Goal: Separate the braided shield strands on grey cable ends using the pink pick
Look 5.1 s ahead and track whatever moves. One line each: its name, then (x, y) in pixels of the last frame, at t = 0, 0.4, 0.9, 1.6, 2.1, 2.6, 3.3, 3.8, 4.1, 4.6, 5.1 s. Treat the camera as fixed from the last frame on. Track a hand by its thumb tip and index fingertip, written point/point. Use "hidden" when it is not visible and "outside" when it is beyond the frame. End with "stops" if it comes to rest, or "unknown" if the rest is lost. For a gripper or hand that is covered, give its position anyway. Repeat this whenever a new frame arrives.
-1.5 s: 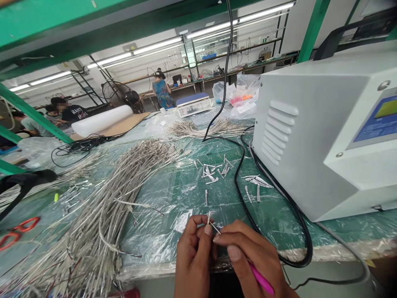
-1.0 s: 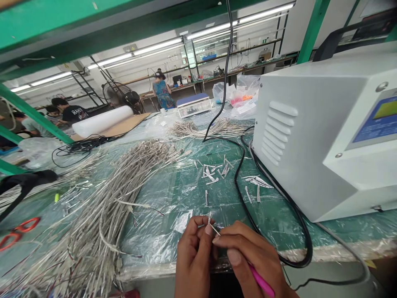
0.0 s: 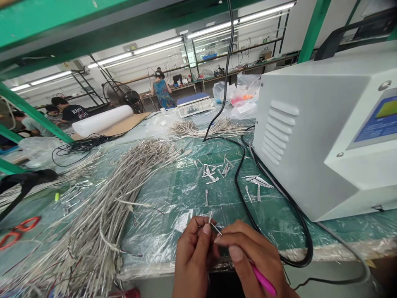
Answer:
pink-handled metal pick: (257, 273) (257, 271) (263, 282) (256, 274) (258, 272) (255, 272) (251, 274) (260, 281) (255, 278) (253, 278) (249, 260)
grey cable with braided shield end: (209, 222) (210, 223) (211, 222) (210, 224) (211, 222) (212, 222) (212, 222) (211, 222) (210, 222) (211, 222) (219, 223)
left hand: (211, 223)/(216, 229) (214, 223)/(218, 231) (213, 224)/(216, 230) (218, 228)/(219, 227) (216, 223)/(215, 223) (215, 223)/(216, 225) (216, 222)/(215, 226) (214, 222)/(215, 224) (215, 223)/(214, 226) (214, 223)/(216, 227) (221, 224)/(219, 229)
right hand: (235, 251)/(216, 247) (236, 247)/(218, 242) (240, 252)/(223, 247) (236, 249)/(218, 244) (237, 248)/(219, 242) (233, 248)/(216, 241) (231, 245)/(218, 234) (237, 251)/(220, 241) (233, 251)/(216, 245) (232, 251)/(217, 243) (232, 233)/(219, 225)

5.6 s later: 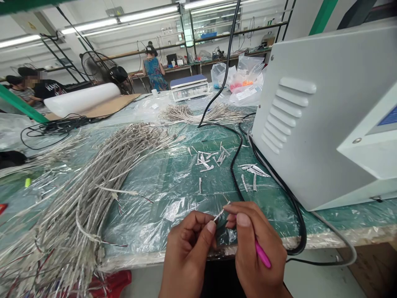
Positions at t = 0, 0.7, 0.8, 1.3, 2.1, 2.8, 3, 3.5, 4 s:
pink-handled metal pick: (259, 251) (263, 268) (261, 267) (261, 264) (263, 270) (259, 266) (259, 267) (259, 270) (261, 270)
grey cable with braided shield end: (215, 219) (203, 213) stops
left hand: (214, 220)/(215, 232) (204, 214)/(207, 226) (204, 214)/(207, 226) (205, 214)/(207, 225) (205, 214)/(206, 225) (209, 215)/(210, 224) stops
right hand: (242, 215)/(229, 207) (237, 240)/(223, 233) (236, 239)/(221, 233) (234, 235)/(220, 231) (237, 240)/(223, 237) (234, 237)/(219, 236) (233, 237)/(218, 235) (235, 242)/(218, 240) (236, 237)/(221, 239)

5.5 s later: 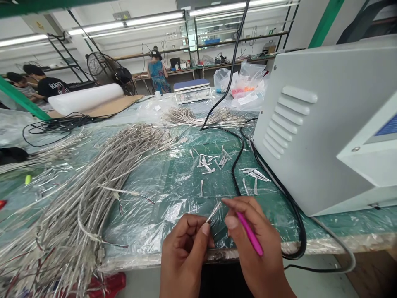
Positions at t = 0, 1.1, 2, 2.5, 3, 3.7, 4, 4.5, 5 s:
pink-handled metal pick: (247, 228) (240, 227) (263, 213) (238, 237) (235, 247) (234, 245) (237, 242) (245, 250) (251, 248)
grey cable with braided shield end: (208, 220) (210, 222) (205, 216) (201, 219) (202, 217) (203, 216) (203, 217) (204, 216) (199, 215)
left hand: (212, 224)/(212, 230) (212, 223)/(213, 236) (203, 217)/(207, 227) (205, 220)/(210, 222) (207, 219)/(210, 219) (207, 218)/(211, 220) (207, 219)/(211, 220) (207, 218)/(211, 220) (199, 213)/(208, 219)
right hand: (227, 218)/(223, 204) (215, 209)/(219, 222) (234, 196)/(230, 197) (225, 225)/(216, 220) (234, 254)/(216, 240) (231, 253)/(217, 242) (236, 250)/(220, 238) (233, 239)/(218, 232) (235, 232)/(222, 227)

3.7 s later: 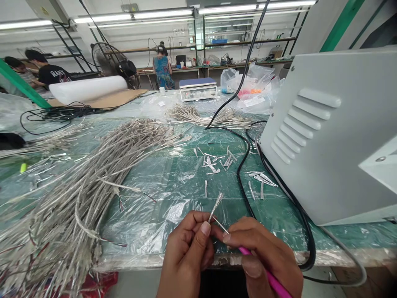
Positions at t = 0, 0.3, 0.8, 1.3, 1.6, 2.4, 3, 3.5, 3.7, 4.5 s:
pink-handled metal pick: (247, 253) (250, 251) (259, 260) (264, 258) (259, 257) (260, 258) (262, 259) stops
left hand: (214, 221)/(218, 223) (215, 222)/(217, 223) (214, 221)/(218, 223) (205, 215)/(215, 222) (208, 217)/(215, 223) (210, 216)/(217, 222) (218, 222)/(215, 222) (219, 226)/(210, 222) (216, 223)/(211, 224) (207, 219)/(216, 225)
right hand: (245, 263)/(226, 248) (251, 260)/(230, 244) (245, 247)/(228, 237) (246, 239)/(231, 232) (239, 249)/(227, 234) (240, 247)/(225, 235) (242, 243)/(227, 236) stops

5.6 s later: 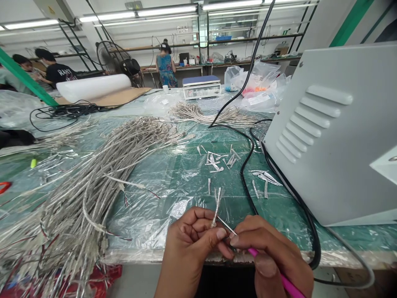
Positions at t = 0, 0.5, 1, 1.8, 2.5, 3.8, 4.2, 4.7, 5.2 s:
pink-handled metal pick: (273, 269) (271, 269) (271, 267) (270, 265) (265, 257) (248, 228) (259, 241) (269, 246) (267, 245)
grey cable with braided shield end: (214, 221) (214, 220) (215, 220) (216, 220) (218, 222) (178, 244) (213, 223) stops
left hand: (228, 226)/(218, 220) (226, 223)/(220, 219) (231, 223)/(219, 220) (231, 222)/(221, 221) (231, 224)/(225, 224) (186, 247)/(198, 240) (220, 226)/(220, 224) stops
right hand: (259, 262)/(235, 250) (254, 248)/(233, 249) (253, 248)/(234, 247) (250, 244)/(233, 239) (246, 225)/(234, 221) (228, 219)/(226, 210) (261, 238)/(240, 228) (254, 231)/(236, 224) (253, 226)/(234, 222)

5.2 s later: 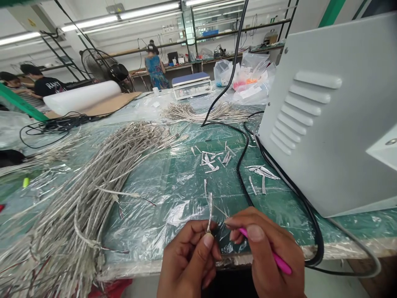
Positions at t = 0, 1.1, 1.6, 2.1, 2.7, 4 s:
pink-handled metal pick: (264, 249) (245, 257) (270, 251) (252, 267) (246, 261) (247, 262)
right hand: (249, 229)/(229, 227) (249, 260)/(226, 250) (250, 221)/(235, 217) (260, 272)/(233, 262) (251, 263)/(229, 259) (249, 266)/(227, 257)

